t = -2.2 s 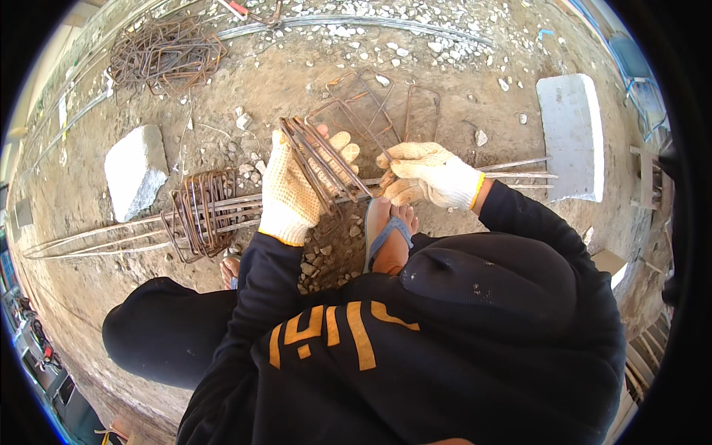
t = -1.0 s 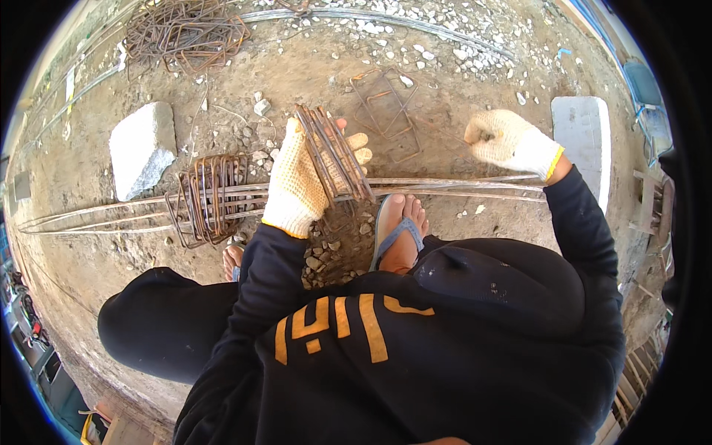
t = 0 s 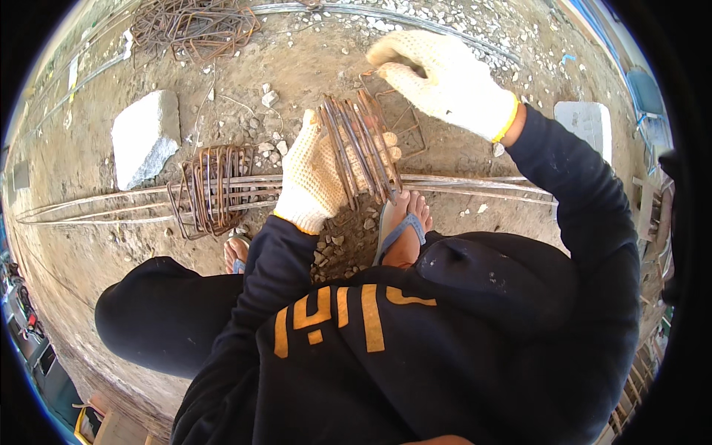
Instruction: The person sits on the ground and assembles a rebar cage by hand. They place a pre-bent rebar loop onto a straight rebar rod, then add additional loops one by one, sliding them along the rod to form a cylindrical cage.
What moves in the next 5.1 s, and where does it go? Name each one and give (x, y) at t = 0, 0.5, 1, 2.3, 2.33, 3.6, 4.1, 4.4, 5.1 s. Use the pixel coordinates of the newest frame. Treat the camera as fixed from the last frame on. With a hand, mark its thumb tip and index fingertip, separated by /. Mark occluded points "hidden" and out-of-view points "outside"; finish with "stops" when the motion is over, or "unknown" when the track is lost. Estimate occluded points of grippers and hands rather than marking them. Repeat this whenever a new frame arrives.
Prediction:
bundle of rusty rebar loops: (356, 150) (352, 141) (356, 140) (315, 160) (312, 159) (313, 159) (309, 161) (312, 164) (318, 161)
rectangular rebar loop: (395, 95) (395, 95) (395, 95) (393, 100) (393, 98) (334, 136) (327, 145) (334, 160) hidden
rectangular rebar loop: (384, 101) (384, 101) (384, 101) (384, 101) (384, 101) (384, 101) (384, 101) (380, 108) (363, 153)
left hand: (303, 112)/(367, 115) (356, 147)/(361, 118) (364, 150)/(366, 124) (269, 130)/(331, 116) (266, 130)/(331, 115) (251, 139)/(319, 113) (244, 140)/(313, 112) (245, 141)/(323, 119) (250, 135)/(331, 117)
right hand: (383, 81)/(368, 66) (383, 183)/(374, 133) (375, 183)/(380, 126) (412, 78)/(416, 72) (414, 77)/(417, 72) (393, 142)/(380, 153) (381, 89)/(367, 81) (371, 95)/(358, 91) (341, 100)/(315, 83)

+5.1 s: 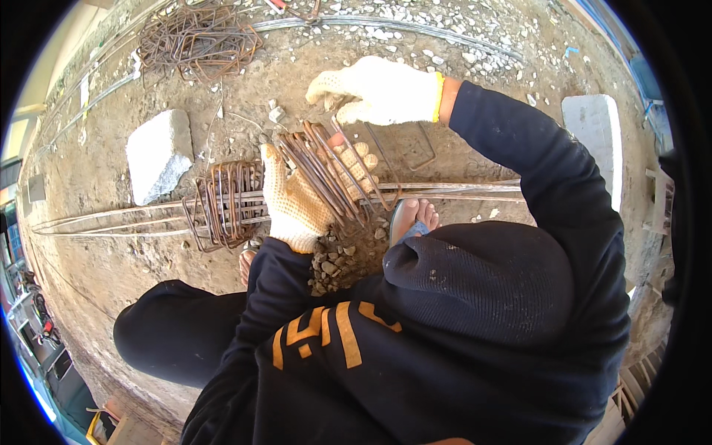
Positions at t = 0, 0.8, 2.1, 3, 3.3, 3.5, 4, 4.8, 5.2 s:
bundle of rusty rebar loops: (324, 175) (321, 174) (276, 174) (309, 171) (303, 164) (332, 159) (361, 156) (356, 164) (360, 158)
rectangular rebar loop: (364, 165) (338, 162) hidden hidden hidden hidden hidden hidden hidden
rectangular rebar loop: (409, 142) (409, 142) (339, 167) (229, 76) (363, 96) (377, 106) (410, 131) stops
left hand: (257, 151)/(334, 131) (256, 153)/(322, 132) (220, 170)/(278, 133) (258, 159)/(313, 134) (270, 152)/(314, 127) (298, 146)/(343, 121) (359, 177)/(375, 127) (341, 166)/(359, 152) (354, 178)/(360, 169)
right hand: (342, 113)/(316, 98) (397, 119)/(383, 113) (339, 159)/(343, 156) (257, 69)/(258, 61) (388, 92)/(379, 79) (398, 149)/(389, 105) (404, 196)/(398, 132) (382, 208)/(393, 120) (384, 206)/(392, 121)

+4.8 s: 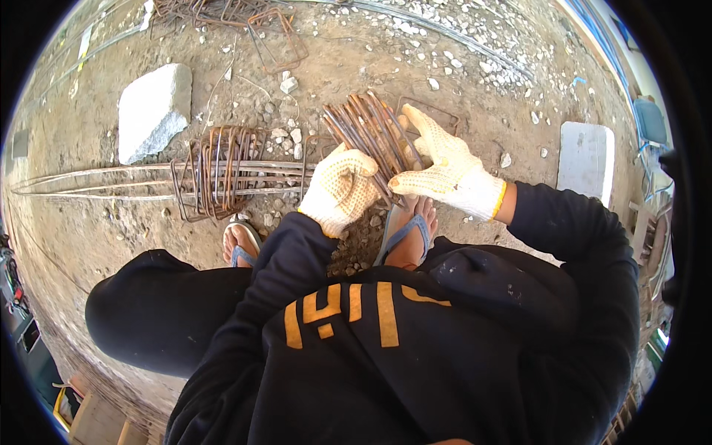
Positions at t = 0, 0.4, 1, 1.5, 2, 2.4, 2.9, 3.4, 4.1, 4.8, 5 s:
bundle of rusty rebar loops: (370, 142) (375, 137) (377, 139) (324, 107) (281, 116) (322, 130) (341, 128) (341, 130) (344, 141) (329, 150) (325, 156)
left hand: (355, 142)/(373, 131) (365, 156)/(372, 148) (364, 154)/(378, 136) (318, 134)/(318, 113) (276, 139)/(275, 103) (311, 149)/(318, 111) (320, 151)/(323, 109) (332, 155)/(333, 105) (359, 141)/(362, 106) (340, 154)/(343, 124) (337, 158)/(342, 128)
right hand: (393, 189)/(413, 107) (396, 188)/(411, 107) (402, 184)/(408, 95) (354, 142)/(329, 54) (328, 140)/(281, 68) (376, 163)/(333, 81) (385, 187)/(356, 91) (398, 177)/(368, 91) (393, 173)/(377, 90) (335, 60)/(334, 55) (298, 59)/(297, 55)

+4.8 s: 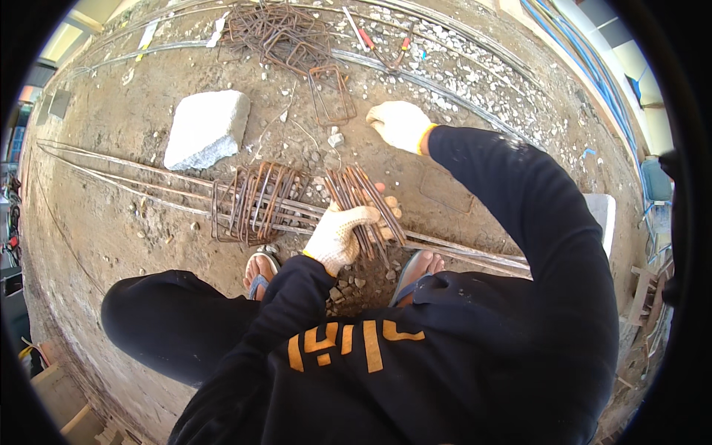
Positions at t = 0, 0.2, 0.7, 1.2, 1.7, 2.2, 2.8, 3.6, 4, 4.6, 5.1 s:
bundle of rusty rebar loops: (365, 208) (361, 212) (351, 203) (374, 211) (383, 210) (376, 211) (371, 210) (380, 207) (378, 207) (387, 208) (393, 215)
rectangular rebar loop: (332, 96) (327, 95) (384, 112) (494, 184) (477, 183) (477, 183) (467, 183) (476, 191) (462, 192) (456, 227) (404, 215)
rectangular rebar loop: (333, 92) (331, 92) (434, 103) (521, 184) (524, 164) (330, 82) stops
left hand: (375, 213)/(380, 187) (372, 215)/(378, 190) (358, 206)/(366, 177) (365, 219)/(379, 190) (381, 214)/(393, 190) (383, 219)/(394, 196) (366, 220)/(380, 193) (369, 208)/(382, 180) (371, 205)/(383, 177) (396, 216)/(402, 196) (402, 218)/(409, 207)
right hand: (378, 127)/(377, 122) (346, 120)/(344, 115) (452, 114)/(452, 115) (528, 200)/(530, 192) (554, 193)/(558, 184) (500, 122)/(491, 100) (473, 166)/(470, 149) (493, 201)/(493, 192) (474, 214)/(473, 196) (455, 196)/(444, 174) (488, 169)/(488, 166)

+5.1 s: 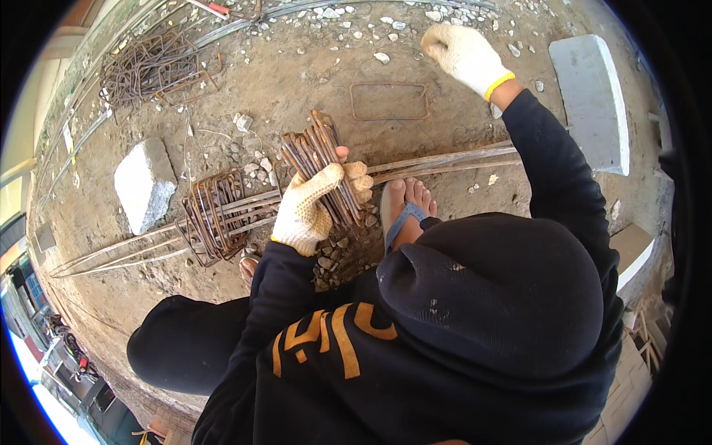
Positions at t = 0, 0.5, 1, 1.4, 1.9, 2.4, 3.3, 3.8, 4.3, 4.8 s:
bundle of rusty rebar loops: (323, 169) (308, 167) (309, 155) (227, 126) (424, 152) (542, 207) (586, 206) (601, 204) (582, 203) (565, 205)
bunch of long straight rebar rods: (261, 208) (261, 208) (261, 208) (261, 208) (261, 208) (261, 208) (443, 154) (462, 198) (469, 206) (524, 225)
rectangular rebar loop: (389, 102) (394, 105) (330, 143) hidden hidden hidden hidden hidden hidden hidden
left hand: (331, 168)/(340, 149) (284, 150)/(312, 138) (297, 133)/(308, 119) (231, 100)/(238, 87) (458, 158)/(469, 153) (541, 228)/(530, 195) (481, 173)/(478, 151) (500, 214)/(495, 192) (504, 225)/(501, 202) (506, 230)/(503, 208)
right hand: (421, 53)/(422, 50) (420, 96)/(419, 85) (366, 138)/(367, 120) (389, 112)/(383, 46) (443, 232)/(468, 161) (543, 223)/(537, 209) (587, 212)/(588, 203) (597, 213)/(600, 205) (598, 215)/(599, 196) (603, 197)/(606, 184)

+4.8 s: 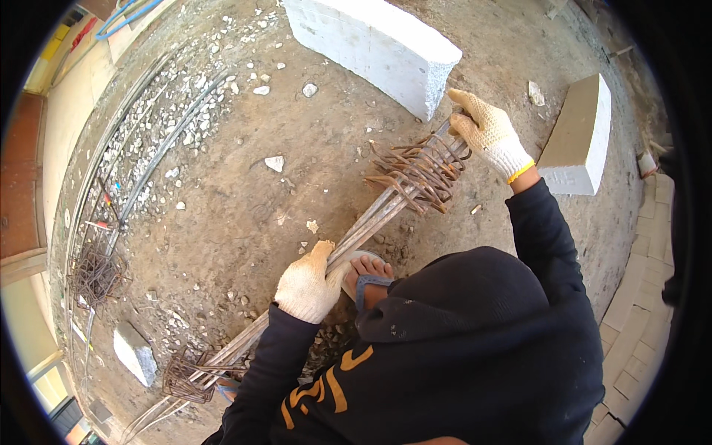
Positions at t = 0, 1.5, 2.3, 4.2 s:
bundle of rusty rebar loops: (417, 175) (415, 173) (259, 207) (199, 253)
bunch of long straight rebar rods: (330, 261) (330, 260) (198, 294) (167, 333)
left hand: (345, 267)/(330, 249) (345, 265)/(325, 242) (85, 310)/(65, 303) unknown
right hand: (456, 115)/(452, 96) (462, 133)/(487, 143) (288, 136)/(277, 147) (259, 286)/(263, 268)

